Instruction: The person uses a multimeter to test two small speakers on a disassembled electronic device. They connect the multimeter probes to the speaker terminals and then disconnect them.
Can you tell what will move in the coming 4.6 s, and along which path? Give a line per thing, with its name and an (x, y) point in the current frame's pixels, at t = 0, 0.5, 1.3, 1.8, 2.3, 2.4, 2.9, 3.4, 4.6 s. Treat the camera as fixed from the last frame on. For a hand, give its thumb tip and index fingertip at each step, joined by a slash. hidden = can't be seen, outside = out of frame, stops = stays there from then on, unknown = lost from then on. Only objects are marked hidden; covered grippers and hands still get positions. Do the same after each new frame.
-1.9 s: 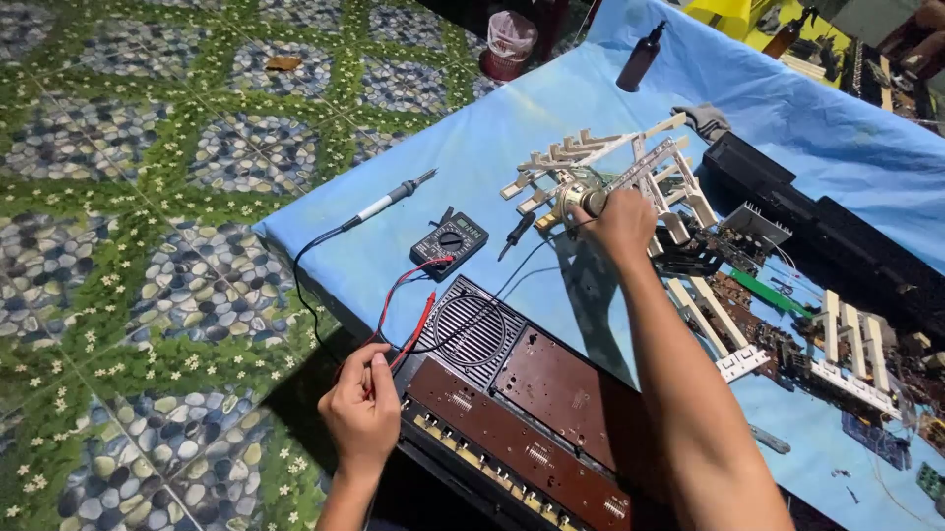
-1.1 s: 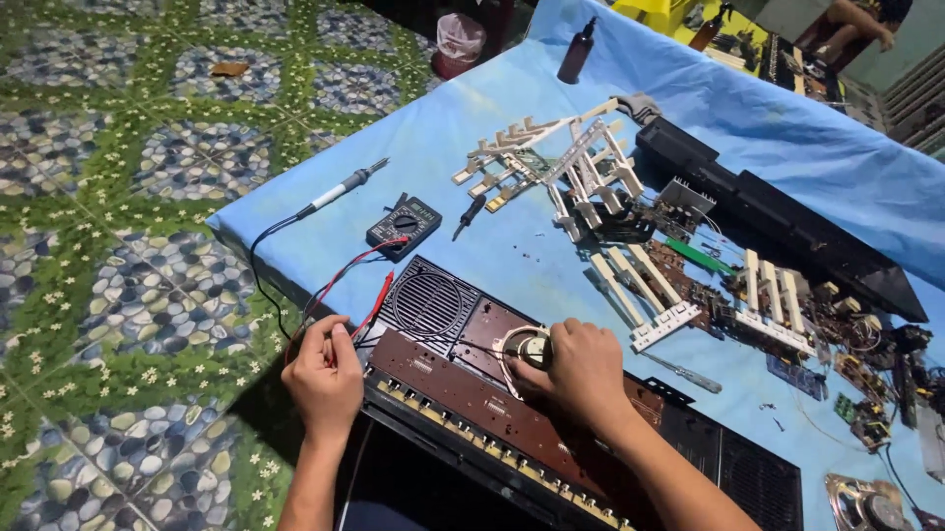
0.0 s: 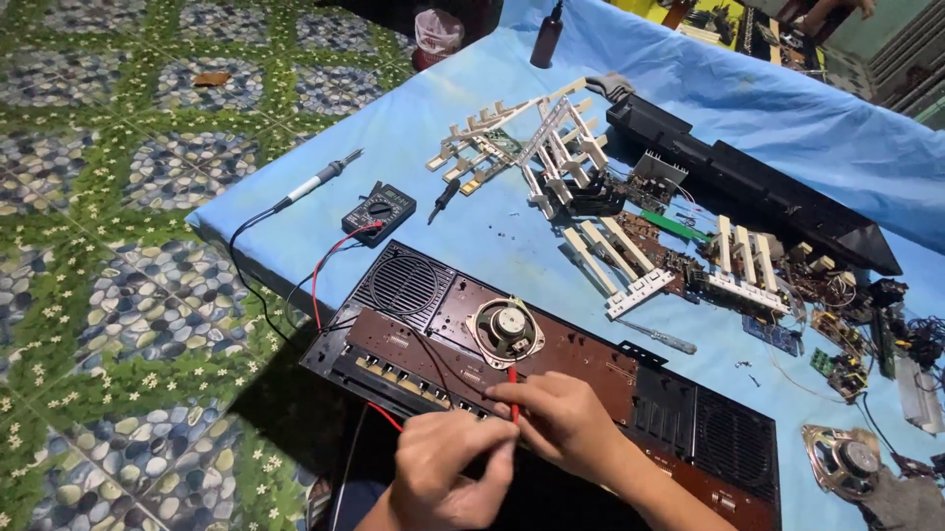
red multimeter probe: (514, 398) (511, 404) (431, 392) (419, 389) (407, 341) (407, 329) (419, 339) (459, 345) (473, 338)
black multimeter probe: hidden hidden hidden hidden hidden hidden (584, 328) (548, 340) (548, 342)
left hand: (504, 438)/(512, 429) (519, 441)/(500, 422) (388, 398)/(406, 435) (385, 392)/(399, 430) (378, 330)/(388, 370) (374, 324)/(387, 357) (390, 329)/(391, 361) (455, 334)/(451, 376) (496, 309)/(488, 343)
right hand: (508, 415)/(494, 394) (496, 414)/(497, 391) (512, 345)/(521, 296) (497, 325)/(532, 317) (536, 352)/(531, 347) (548, 364)/(543, 357) (564, 322)/(560, 309) (557, 340)/(553, 326) (538, 345)/(537, 336)

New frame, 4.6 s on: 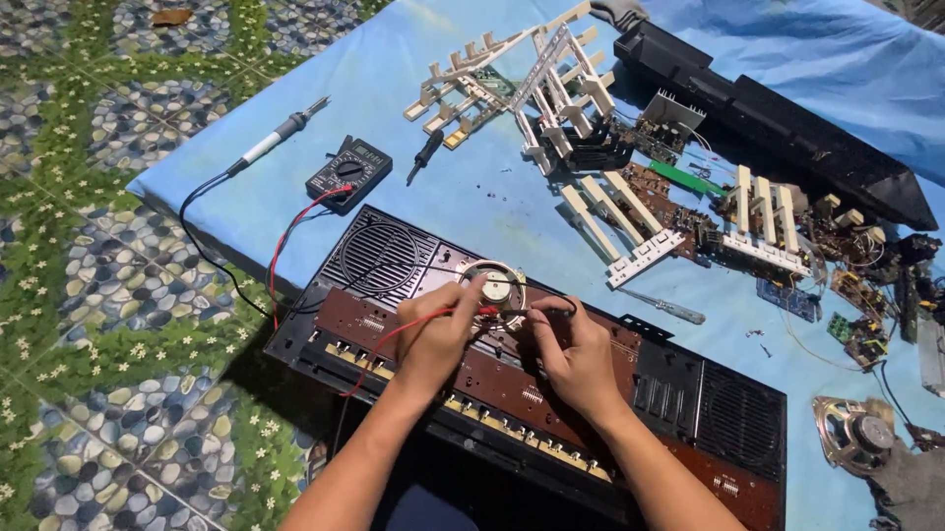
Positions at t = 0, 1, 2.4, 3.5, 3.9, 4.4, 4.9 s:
left hand: (485, 280)/(478, 317) (466, 279)/(454, 325) (470, 272)/(460, 309) (461, 273)/(454, 312) (463, 274)/(455, 311) (457, 274)/(449, 313) (456, 275)/(450, 316)
right hand: (533, 317)/(533, 308) (536, 316)/(536, 310) (532, 318)/(531, 310) (549, 305)/(543, 307) (540, 308)/(536, 307) stops

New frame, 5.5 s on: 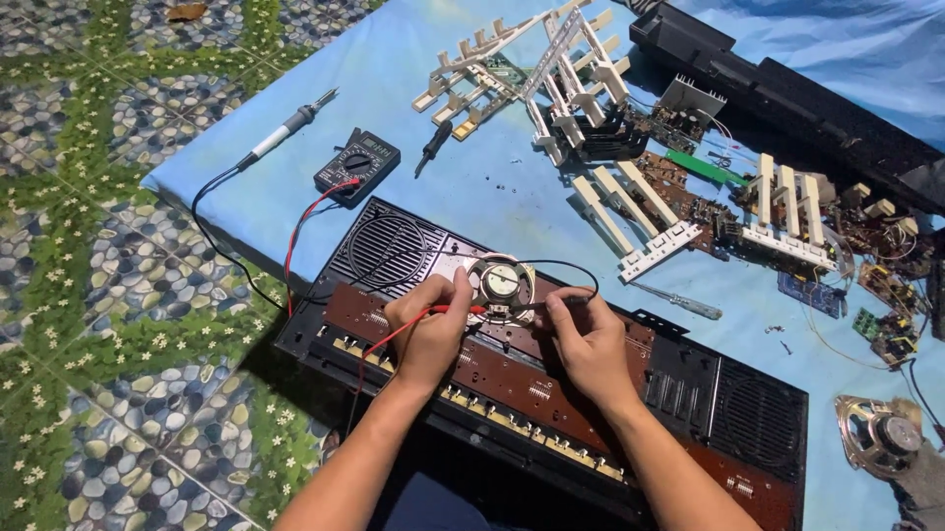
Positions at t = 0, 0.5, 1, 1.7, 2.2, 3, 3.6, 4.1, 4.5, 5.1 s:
right hand: (551, 299)/(547, 298) (572, 293)/(562, 296) (577, 290)/(566, 297) (571, 289)/(563, 297) (548, 302)/(549, 292) (545, 308)/(547, 300) stops

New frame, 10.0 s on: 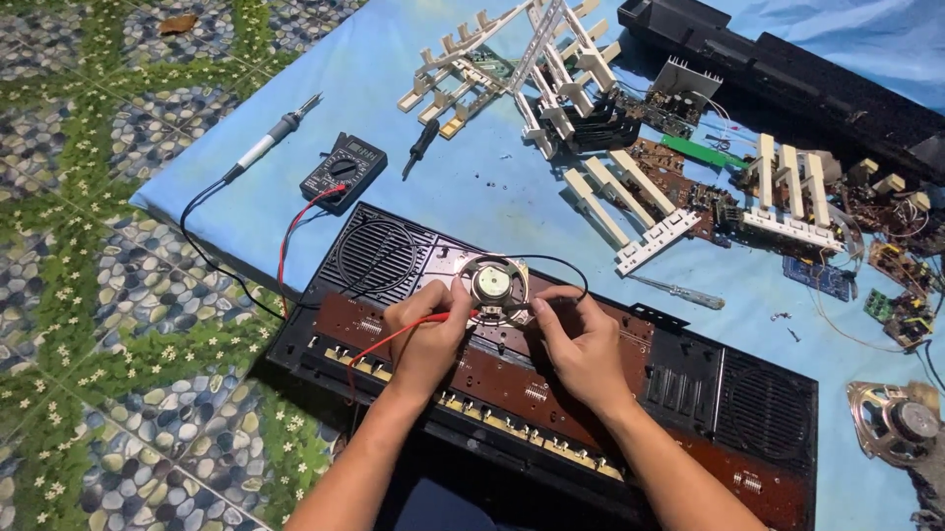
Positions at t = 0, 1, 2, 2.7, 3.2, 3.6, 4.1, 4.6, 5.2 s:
red multimeter probe: (452, 316) (451, 316) (457, 314) (452, 321) (439, 322) (436, 364) (404, 366) (447, 395) (493, 467)
black multimeter probe: (549, 302) (549, 303) (553, 302) (556, 314) (690, 287) (913, 486) (898, 458) (721, 481) (545, 439)
black digital multimeter: (344, 173) (344, 173) (344, 173) (344, 173) (344, 173) (356, 214) (320, 233) stops
left hand: (461, 278)/(451, 322) (463, 278)/(452, 320) (462, 281)/(457, 320) (450, 290)/(449, 328) (444, 288)/(438, 328) (425, 316)/(424, 357) (391, 340)/(388, 379) (425, 359)/(448, 345) (484, 429)/(486, 472)
right hand: (537, 305)/(535, 302) (537, 305)/(535, 301) (539, 305)/(539, 301) (550, 313)/(548, 312) (688, 287)/(683, 281) (905, 449)/(930, 449) (888, 436)/(901, 428) (715, 500)/(710, 448) (610, 500)/(615, 426)

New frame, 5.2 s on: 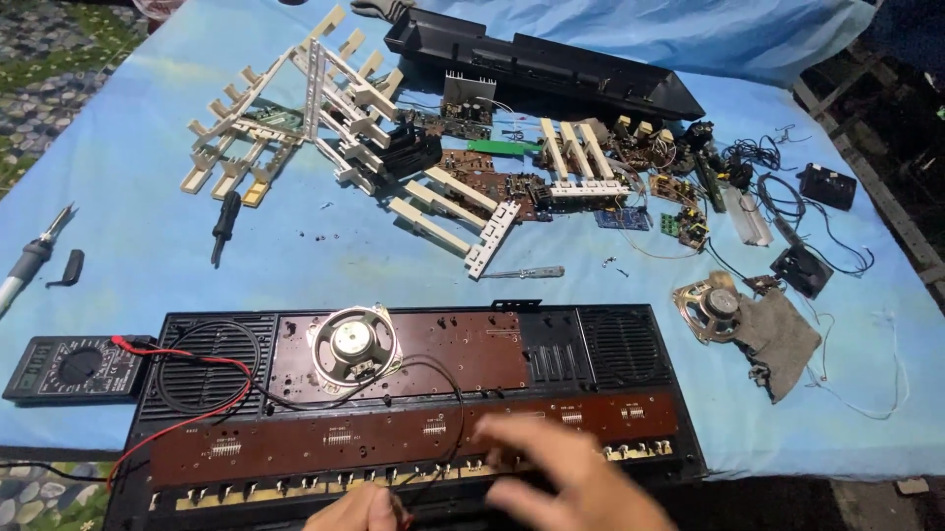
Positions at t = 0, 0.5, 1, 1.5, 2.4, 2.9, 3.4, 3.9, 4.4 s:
small speaker with tarnished frame and gray magnet: (710, 308) (712, 302) (669, 300) (504, 344) (497, 344) stops
red multimeter probe: (402, 516) (357, 521) (351, 527) (347, 526) (390, 448) (387, 445) (365, 449) (362, 449) (389, 370)
black multimeter probe: (436, 465) (338, 489) (334, 496) (333, 495) (525, 373) (529, 346) (535, 353) (530, 351) (542, 390)
left hand: (379, 483)/(397, 524) (276, 505)/outside (271, 509)/outside (268, 505)/outside (375, 405)/(394, 366) (364, 403)/(396, 385) (342, 409)/(378, 397) (319, 411)/(364, 405) (385, 337)/(401, 353)
right hand: (498, 498)/(482, 427) (703, 314)/(738, 295) (666, 309)/(683, 278) (506, 362)/(502, 317) (537, 359)/(511, 333) (494, 355)/(526, 319) (509, 364)/(513, 327) (512, 361)/(503, 324) (525, 392)/(526, 368)

